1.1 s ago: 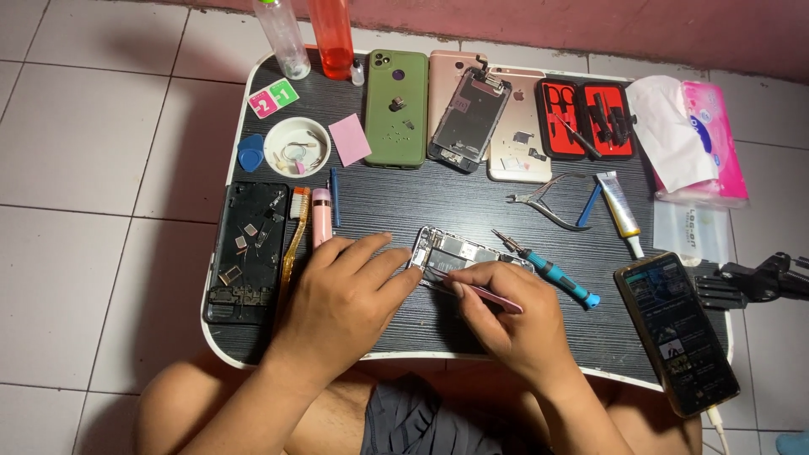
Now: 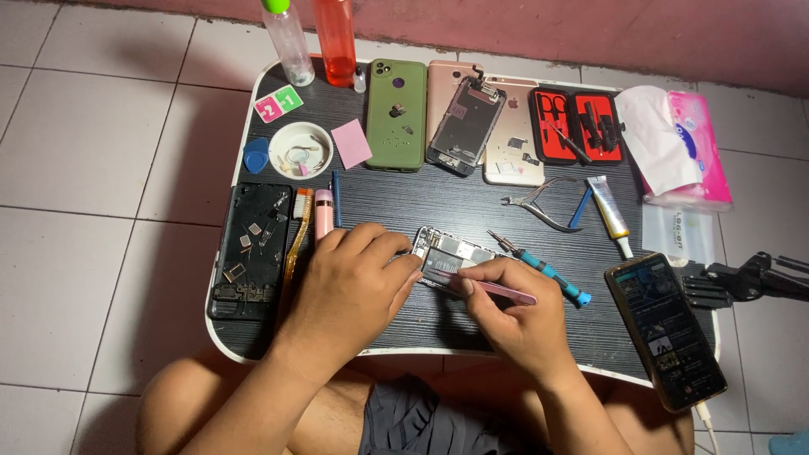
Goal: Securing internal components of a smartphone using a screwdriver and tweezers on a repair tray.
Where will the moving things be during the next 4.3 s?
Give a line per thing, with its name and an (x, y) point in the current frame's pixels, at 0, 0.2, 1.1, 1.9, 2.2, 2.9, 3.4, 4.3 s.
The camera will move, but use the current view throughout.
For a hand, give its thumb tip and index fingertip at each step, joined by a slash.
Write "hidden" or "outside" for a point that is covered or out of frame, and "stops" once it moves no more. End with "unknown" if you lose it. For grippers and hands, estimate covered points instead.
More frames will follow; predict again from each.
pink tweezers: (493, 288) (496, 287) (476, 272) (423, 226) (432, 226) (489, 314) (472, 304) (469, 304)
left hand: (415, 273)/(417, 262) (416, 272)/(413, 271) (428, 275)/(430, 280) (405, 307)/(405, 279) (408, 302)/(408, 276) (414, 307)/(409, 269) (415, 307)/(409, 269) (416, 307)/(411, 282)
right hand: (462, 283)/(461, 278) (464, 283)/(463, 279) (446, 281)/(442, 274) (423, 266)/(422, 263) (428, 261)/(419, 240) (443, 300)/(442, 279) (432, 299)/(447, 296) (429, 298)/(443, 294)

